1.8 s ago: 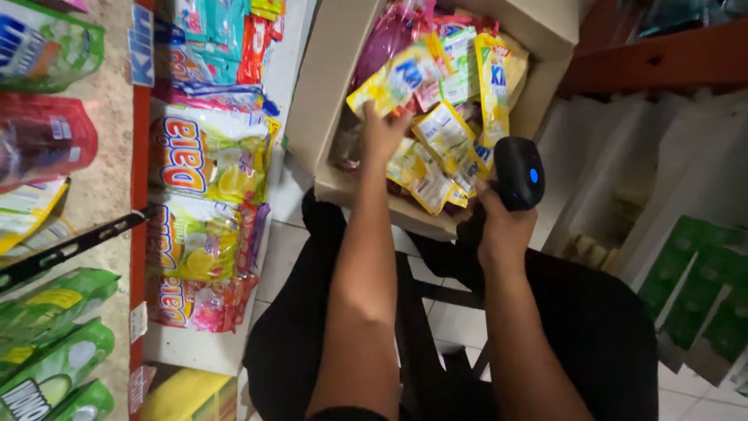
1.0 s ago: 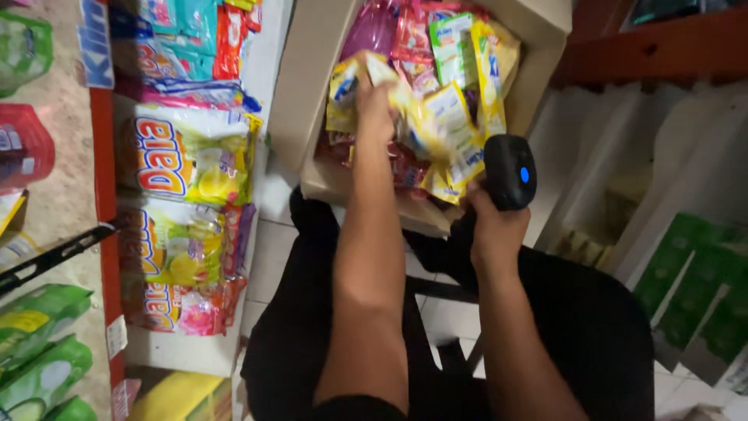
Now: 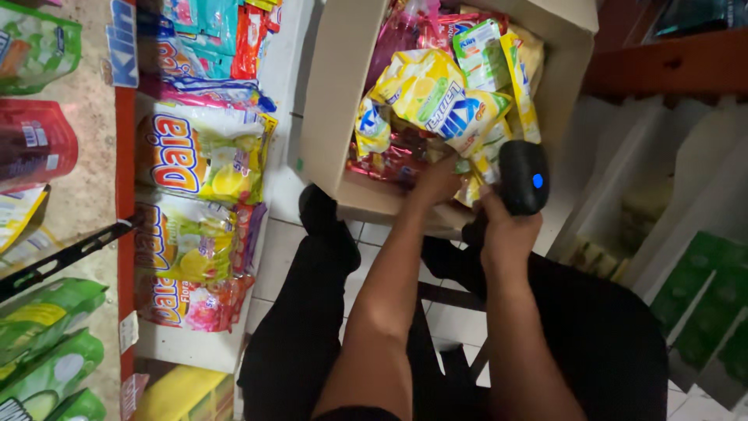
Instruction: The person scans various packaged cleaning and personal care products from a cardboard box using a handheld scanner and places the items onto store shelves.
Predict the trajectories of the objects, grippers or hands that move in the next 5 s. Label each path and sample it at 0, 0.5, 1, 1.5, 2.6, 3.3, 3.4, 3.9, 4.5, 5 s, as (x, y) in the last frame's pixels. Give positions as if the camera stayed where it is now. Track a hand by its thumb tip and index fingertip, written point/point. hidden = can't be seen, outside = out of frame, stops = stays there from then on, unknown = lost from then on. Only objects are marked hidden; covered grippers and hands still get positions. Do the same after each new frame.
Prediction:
black handheld barcode scanner: (521, 178) (550, 182) (545, 185) (529, 186) (507, 174) (576, 241) (635, 294) outside (676, 307) outside
open cardboard box of pouches: (446, 108) (452, 136) (469, 135) stops
red Klin detergent pouch: (392, 160) (392, 160) (392, 160) (427, 190) (435, 181) outside hidden hidden hidden hidden
left hand: (463, 179)/(462, 159) (445, 234)/(441, 226) (404, 204)/(394, 190) (408, 178)/(400, 179) (416, 185)/(400, 177) (434, 352)/(429, 329) (422, 400)/(404, 368) outside/(379, 376) (501, 276)/(485, 200) outside/(725, 102)
right hand: (485, 189)/(492, 189) (510, 188)/(518, 186) (506, 190)/(512, 191) (492, 195)/(500, 194) (475, 186)/(478, 193) (508, 251)/(528, 226) (536, 302)/(569, 268) outside (563, 326)/(605, 285) outside

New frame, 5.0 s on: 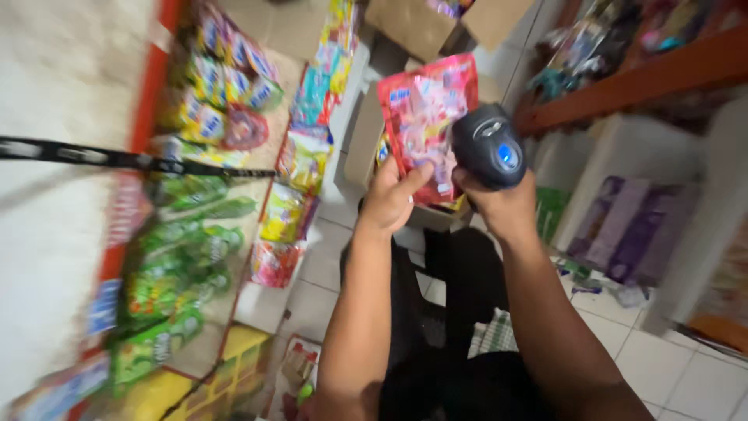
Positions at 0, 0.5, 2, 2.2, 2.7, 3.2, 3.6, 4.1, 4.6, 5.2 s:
black handheld barcode scanner: (490, 147) (530, 168) (446, 167) (468, 163) (434, 162) (460, 158) (604, 50) (507, 100) (449, 132) (446, 148)
open cardboard box of pouches: (421, 158) (421, 158) (421, 158) (421, 158) (421, 158) (421, 158) (421, 158) (421, 158) (421, 158) (395, 125)
red Klin detergent pouch: (429, 123) (427, 154) (399, 206) (418, 191) (432, 150) (446, 113) (525, 71) (465, 106) (424, 137) (406, 118)
left hand: (427, 171)/(426, 140) (447, 201)/(434, 157) (412, 227)/(404, 184) (422, 224)/(424, 182) (410, 213)/(412, 178) (429, 201)/(435, 158) (468, 151)/(457, 106) (404, 138)/(398, 131) (376, 180)/(369, 185) (371, 187)/(372, 184)
right hand: (459, 178)/(469, 161) (497, 206)/(504, 181) (396, 216)/(439, 167) (411, 208)/(449, 166) (396, 199)/(437, 152) (427, 188)/(467, 149) (539, 84)/(569, 40) (480, 111)/(489, 93) (432, 143)/(437, 131) (435, 159)/(447, 154)

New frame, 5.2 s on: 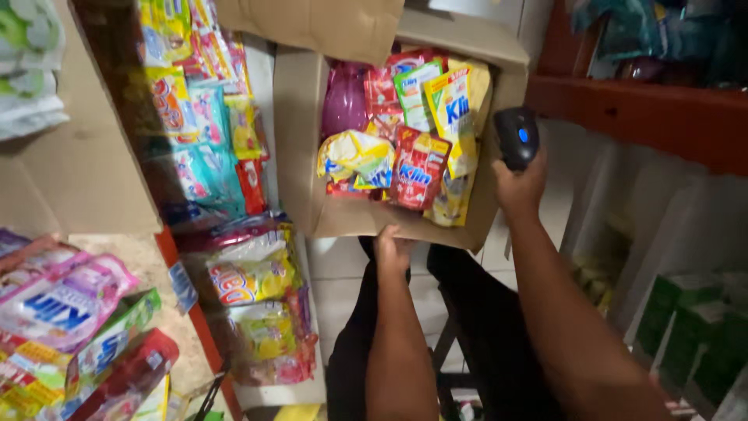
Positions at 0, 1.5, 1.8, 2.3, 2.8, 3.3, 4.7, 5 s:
black handheld barcode scanner: (517, 138) (506, 182) (568, 235) (604, 218) (443, 197) (372, 228) (345, 206) (341, 229)
open cardboard box of pouches: (403, 140) (401, 86) stops
yellow Klin pouch with price strip: (452, 117) (452, 117) (452, 117) (452, 117) (452, 117) (490, 9) (627, 93) (627, 93)
pale yellow sheet: (479, 84) (479, 84) (479, 84) (479, 84) (479, 84) outside (491, 186) (491, 186)
left hand: (394, 225)/(396, 216) (366, 228)/(358, 217) (369, 255)/(368, 244) (397, 251)/(394, 234) (434, 247)/(421, 216) (410, 249)/(400, 232) (383, 225)/(376, 215) (378, 244)/(371, 233)
right hand: (498, 166)/(522, 149) (491, 202)/(496, 194) (534, 256)/(536, 242) (560, 247)/(558, 239) (436, 248)/(439, 223) (416, 48)/outside (360, 92)/(363, 49) (398, 44)/outside

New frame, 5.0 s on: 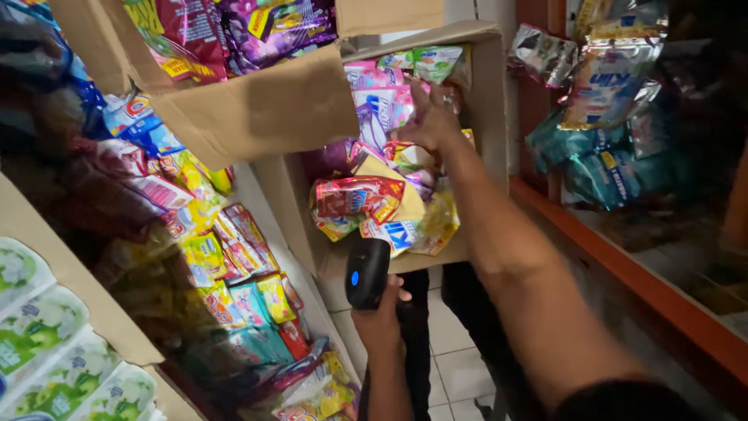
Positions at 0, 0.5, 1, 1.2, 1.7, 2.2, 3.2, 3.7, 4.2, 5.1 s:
black handheld barcode scanner: (367, 272) (366, 267) (363, 281) (358, 280) (368, 275) (363, 267) (401, 385) (438, 409) (449, 418) outside
open cardboard box of pouches: (392, 152) (392, 152) (392, 152) (392, 152) (392, 152) (392, 152) (392, 152) (455, 187) (448, 219) (437, 242)
red Klin detergent pouch: (356, 198) (356, 198) (356, 198) (356, 198) (356, 198) (356, 198) (356, 198) (356, 198) (356, 198) (409, 235)
green Klin detergent sachet: hidden hidden (421, 103) (415, 97) (397, 122) (418, 167) (459, 409) outside outside outside
pale yellow sheet: (397, 193) (397, 193) (397, 193) (397, 193) (397, 193) (397, 193) (397, 193) (397, 193) (397, 193) (441, 296)
left hand: (396, 281)/(391, 275) (392, 278)/(387, 273) (389, 291)/(383, 288) (386, 293)/(380, 288) (395, 284)/(387, 282) (389, 279)/(384, 276) (434, 409)/(417, 370) outside/(445, 388) outside/(452, 387) outside
right hand: (401, 141)/(413, 82) (378, 175)/(383, 157) (399, 131)/(394, 125) (404, 117)/(418, 95) (398, 147)/(398, 129) (417, 170)/(420, 150) (459, 275)/(462, 250) (465, 278)/(463, 275) (441, 330)/(440, 319) (483, 206)/(476, 196)

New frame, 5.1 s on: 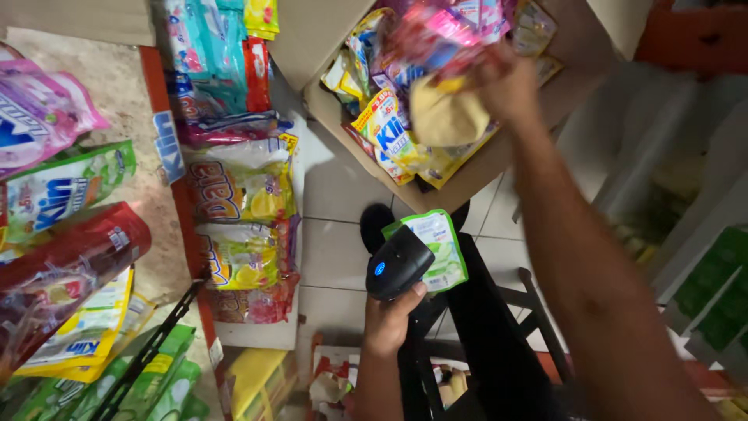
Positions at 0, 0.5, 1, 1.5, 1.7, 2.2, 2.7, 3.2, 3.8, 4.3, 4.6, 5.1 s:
black handheld barcode scanner: (397, 264) (398, 260) (386, 261) (365, 261) (362, 267) (376, 259) (383, 262) (415, 242) (517, 257) (557, 254) (534, 276) (583, 294)
red Klin detergent pouch: (430, 39) (488, 22) stops
green Klin detergent sachet: (435, 249) (429, 243) (419, 241) (401, 234) (399, 241) (425, 224) (437, 230) (448, 130) (457, 91) stops
purple Klin detergent sachet: hidden hidden (397, 101) (407, 78) (448, 91) (510, 164) (531, 208) (549, 198) (528, 216) (518, 273) (502, 317) (439, 304)
pale yellow sheet: (446, 112) (504, 56) stops
yellow Klin pouch: (386, 126) (381, 115) (481, 23) (544, 22) stops
left hand: (423, 286)/(412, 247) (421, 288)/(407, 249) (412, 283)/(400, 249) (396, 283)/(380, 253) (392, 289)/(378, 254) (412, 288)/(399, 241) (421, 295)/(412, 246) (453, 278)/(445, 217) (527, 290)/(518, 261) (533, 346)/(523, 283) (497, 306)/(473, 263) (434, 293)/(426, 256)
right hand: (487, 63)/(484, 50) (379, 152)/(394, 99) (488, 35)/outside (417, 102)/(414, 89) (466, 117)/(468, 98) (524, 190)/(535, 134) (538, 224)/(538, 191) (561, 221)/(554, 179) (532, 327)/(522, 238) (529, 309)/(523, 262) (513, 328)/(508, 275) (561, 350)/(550, 312)

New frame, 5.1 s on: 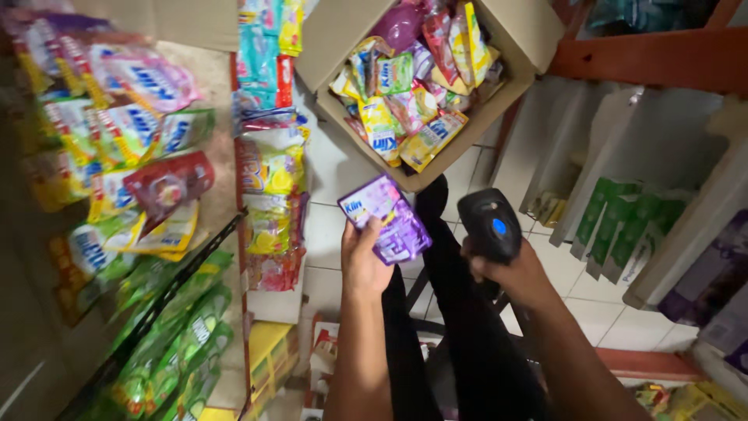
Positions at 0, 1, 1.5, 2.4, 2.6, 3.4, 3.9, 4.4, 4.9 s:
black handheld barcode scanner: (490, 226) (496, 379) (493, 400) (499, 413) (509, 406) hidden hidden outside hidden
purple Klin detergent sachet: (385, 220) (374, 213) (376, 224) (368, 239) (348, 241) outside outside outside outside
left hand: (382, 223)/(378, 199) (319, 216)/(379, 167) (319, 221)/(380, 172) (305, 244)/(374, 178) (284, 255)/(344, 195) outside unknown
right hand: (474, 265)/(469, 243) outside/(484, 413) outside outside outside outside unknown

